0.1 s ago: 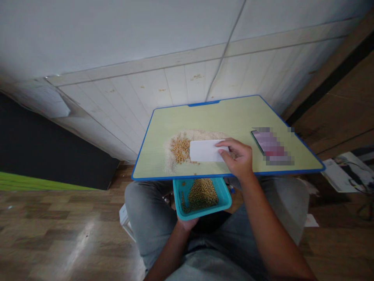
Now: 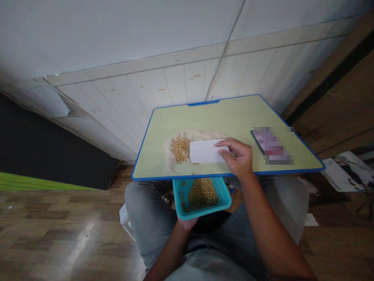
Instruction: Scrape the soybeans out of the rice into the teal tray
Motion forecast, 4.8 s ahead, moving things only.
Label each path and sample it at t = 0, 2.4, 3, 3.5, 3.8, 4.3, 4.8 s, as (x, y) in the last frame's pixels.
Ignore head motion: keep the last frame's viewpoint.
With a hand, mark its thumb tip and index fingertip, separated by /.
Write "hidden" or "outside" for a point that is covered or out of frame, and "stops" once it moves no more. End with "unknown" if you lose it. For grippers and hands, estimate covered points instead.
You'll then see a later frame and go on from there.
white plastic card: (207, 151) (210, 158) (205, 155) (204, 154) (170, 163) (175, 161) (190, 165)
teal plastic tray: (202, 196) hidden hidden (189, 194) (168, 192) (171, 192) (178, 192)
right hand: (220, 149)/(214, 148) (223, 151)/(217, 152) (218, 151)/(213, 152) (217, 151)/(211, 152) (185, 162)/(173, 164) (192, 161)/(181, 163) (205, 170)/(194, 169)

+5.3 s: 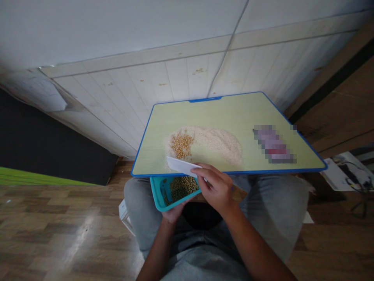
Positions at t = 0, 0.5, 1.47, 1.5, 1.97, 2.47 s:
white plastic card: (184, 167) (202, 155) (211, 145) (211, 143) (204, 116) (200, 118)
teal plastic tray: (177, 189) (180, 190) (197, 193) (198, 193) (199, 194) (202, 195)
left hand: (167, 185)/(178, 176) (164, 185)/(180, 176) (181, 190)/(190, 185) (181, 190)/(190, 185) (177, 189)/(191, 185) (181, 193)/(190, 189)
right hand: (200, 173)/(188, 172) (217, 161)/(209, 160) (227, 147)/(222, 145) (227, 145)/(222, 141) (212, 111)/(210, 103) (208, 114)/(211, 111)

